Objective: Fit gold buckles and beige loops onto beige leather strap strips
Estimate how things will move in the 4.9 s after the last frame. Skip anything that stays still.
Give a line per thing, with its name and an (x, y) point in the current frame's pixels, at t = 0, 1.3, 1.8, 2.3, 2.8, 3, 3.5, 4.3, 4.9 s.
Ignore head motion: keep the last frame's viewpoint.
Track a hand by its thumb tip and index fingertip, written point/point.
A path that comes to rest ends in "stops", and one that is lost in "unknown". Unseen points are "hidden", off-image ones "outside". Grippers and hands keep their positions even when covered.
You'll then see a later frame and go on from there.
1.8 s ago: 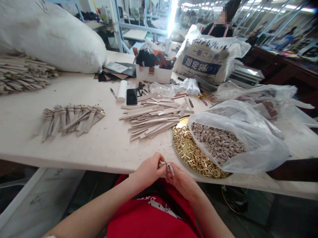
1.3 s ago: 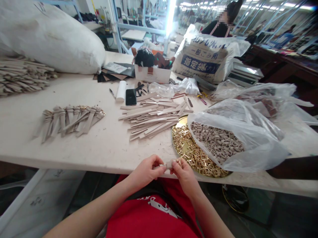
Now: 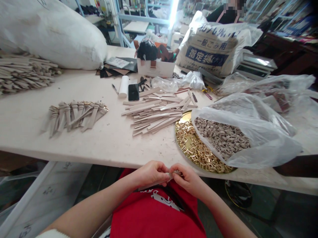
beige leather strap with gold buckle: (170, 175) (167, 174) (165, 173) (155, 148) (142, 151) stops
beige leather strap strip: hidden hidden hidden hidden (160, 125) (170, 146) (168, 157) (158, 162) (157, 164)
left hand: (172, 177)/(170, 177) (169, 176)/(166, 184) (170, 174)/(166, 181) (157, 144)/(154, 142) (153, 131)/(152, 132) (156, 157)/(154, 157) (172, 152)/(174, 149) (162, 165)/(169, 154) (166, 163)/(170, 158)
right hand: (174, 175)/(170, 175) (175, 175)/(172, 174) (173, 171)/(168, 168) (167, 153)/(167, 145) (171, 152)/(169, 147) (185, 146)/(180, 143) (175, 144)/(175, 144) (212, 125)/(211, 124) (222, 135)/(217, 133)

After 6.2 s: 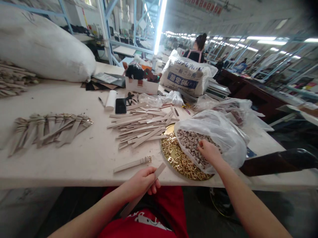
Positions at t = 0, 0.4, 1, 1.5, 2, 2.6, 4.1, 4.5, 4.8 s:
beige leather strap strip: (146, 187) (146, 187) (145, 188) (156, 171) (156, 174) (155, 168) (153, 163) (154, 169) (154, 172)
small beige loop: (200, 145) (167, 162) (165, 165) (163, 164) (159, 171) hidden hidden hidden hidden
gold buckle: hidden hidden hidden hidden hidden (170, 153) (157, 165) (161, 163) (159, 167)
left hand: (157, 178)/(160, 181) (158, 176)/(163, 177) (158, 175)/(161, 173) (158, 172)/(156, 181) (159, 175)/(160, 178) (156, 169)/(156, 176) (156, 167)/(155, 170) (153, 172)/(151, 179) (153, 175)/(151, 183)
right hand: (199, 147)/(200, 145) (167, 163)/(168, 161) (168, 162)/(166, 159) (166, 163)/(165, 156) (163, 169)/(161, 170) (170, 152)/(171, 153) (157, 167)/(156, 164) (162, 163)/(161, 160) (161, 167)/(159, 163)

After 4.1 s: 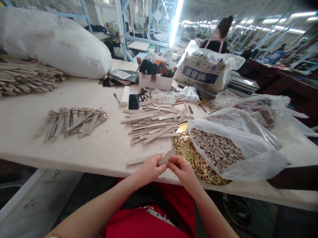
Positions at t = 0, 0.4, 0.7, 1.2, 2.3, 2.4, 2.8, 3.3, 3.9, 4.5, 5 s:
beige leather strap strip: (164, 160) (165, 165) (165, 169) (160, 175) (174, 169) (175, 170) (181, 160) (169, 169) (165, 171) (164, 175) (165, 178)
gold buckle: (168, 163) (172, 160) (171, 164) (164, 168) hidden hidden hidden hidden (168, 170) (176, 171) (177, 177)
small beige loop: hidden hidden hidden hidden (211, 152) (212, 152) (186, 158) (175, 166) (171, 179) (171, 173) (170, 178)
left hand: (168, 164)/(166, 167) (164, 168)/(162, 175) (164, 172)/(161, 179) (167, 171)/(166, 176) (174, 170)/(171, 172) (174, 170)/(171, 173) (177, 162)/(173, 166) (169, 171)/(171, 166) (166, 172)/(164, 168) (167, 179)/(164, 175) (169, 180)/(166, 179)
right hand: (168, 164)/(168, 161) (174, 161)/(173, 157) (172, 164)/(171, 160) (170, 168)/(167, 173) (211, 151)/(211, 153) (214, 150)/(214, 153) (190, 156)/(186, 159) (175, 165)/(175, 165) (170, 171)/(167, 172) (170, 171)/(173, 169) (170, 176)/(169, 178)

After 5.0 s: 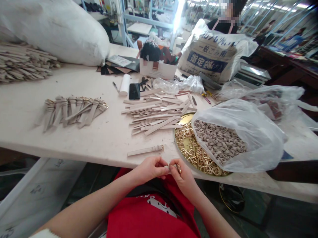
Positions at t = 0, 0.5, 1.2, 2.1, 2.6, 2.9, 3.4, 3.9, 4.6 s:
beige leather strap strip: (168, 169) (167, 170) (149, 151) stops
beige leather strap strip: hidden hidden (162, 126) (167, 170) (165, 180) (163, 171) (178, 150) (176, 151) (175, 157)
gold buckle: (178, 168) (176, 167) (161, 148) hidden hidden hidden hidden hidden hidden
small beige loop: (171, 169) (171, 169) (157, 149) hidden hidden hidden hidden hidden hidden
small beige loop: hidden hidden hidden hidden (216, 147) (213, 143) (189, 147) (182, 152) (182, 153)
left hand: (171, 170)/(167, 169) (173, 170)/(170, 171) (159, 127)/(157, 126) (179, 153)/(175, 158) (175, 161)/(181, 162) (175, 161)/(181, 160) (177, 153)/(173, 159) (174, 153)/(170, 160) (172, 158)/(168, 165)
right hand: (171, 167)/(171, 168) (172, 166)/(167, 161) (168, 153)/(166, 149) (194, 157)/(190, 159) (217, 148)/(214, 147) (214, 144)/(211, 138) (192, 149)/(190, 145) (184, 155)/(183, 153) (184, 155)/(185, 154)

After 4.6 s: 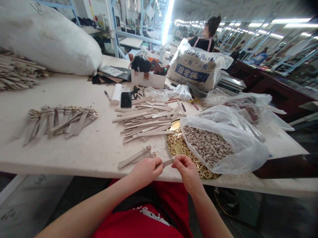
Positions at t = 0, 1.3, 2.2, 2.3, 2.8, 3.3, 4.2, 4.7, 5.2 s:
beige leather strap strip: (166, 163) (151, 171) (160, 164) (160, 164) (160, 165) (165, 164) (163, 164) (163, 163) (163, 156)
gold buckle: hidden (175, 150) (160, 162) (160, 162) (158, 165) (161, 163) hidden hidden hidden
small beige loop: hidden hidden hidden hidden hidden hidden hidden (198, 139) (172, 156)
left hand: (164, 165)/(160, 172) (165, 159)/(161, 164) (163, 166)/(161, 169) (162, 166)/(161, 170) (161, 165)/(159, 170) (165, 167)/(159, 174) (167, 166)/(164, 170) (166, 162)/(162, 169) (165, 158)/(163, 165)
right hand: (175, 161)/(176, 160) (174, 151)/(173, 153) (164, 163)/(163, 162) (164, 163)/(163, 164) (166, 162)/(165, 166) (166, 165)/(168, 167) (191, 147)/(189, 149) (198, 139)/(196, 141) (171, 154)/(168, 154)

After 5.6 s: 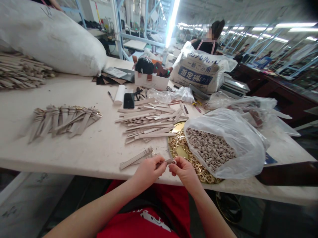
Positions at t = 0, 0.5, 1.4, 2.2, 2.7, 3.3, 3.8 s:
beige leather strap strip: (166, 163) (166, 169) (164, 173) (163, 176) (163, 183) (153, 162) (138, 162)
gold buckle: hidden hidden (168, 170) (174, 171) (173, 179) (163, 164) (155, 158)
small beige loop: (173, 161) (170, 166) (167, 177) (166, 174) (165, 182) (159, 164) (151, 158)
left hand: (166, 164)/(165, 170) (167, 169)/(163, 177) (164, 174)/(162, 170) (165, 177)/(164, 179) (165, 182)/(163, 181) (155, 167)/(155, 162) (147, 136)/(147, 135)
right hand: (169, 165)/(173, 167) (172, 166)/(172, 165) (167, 174)/(165, 175) (169, 171)/(169, 170) (167, 179)/(166, 181) (164, 167)/(161, 159) (160, 164)/(158, 160)

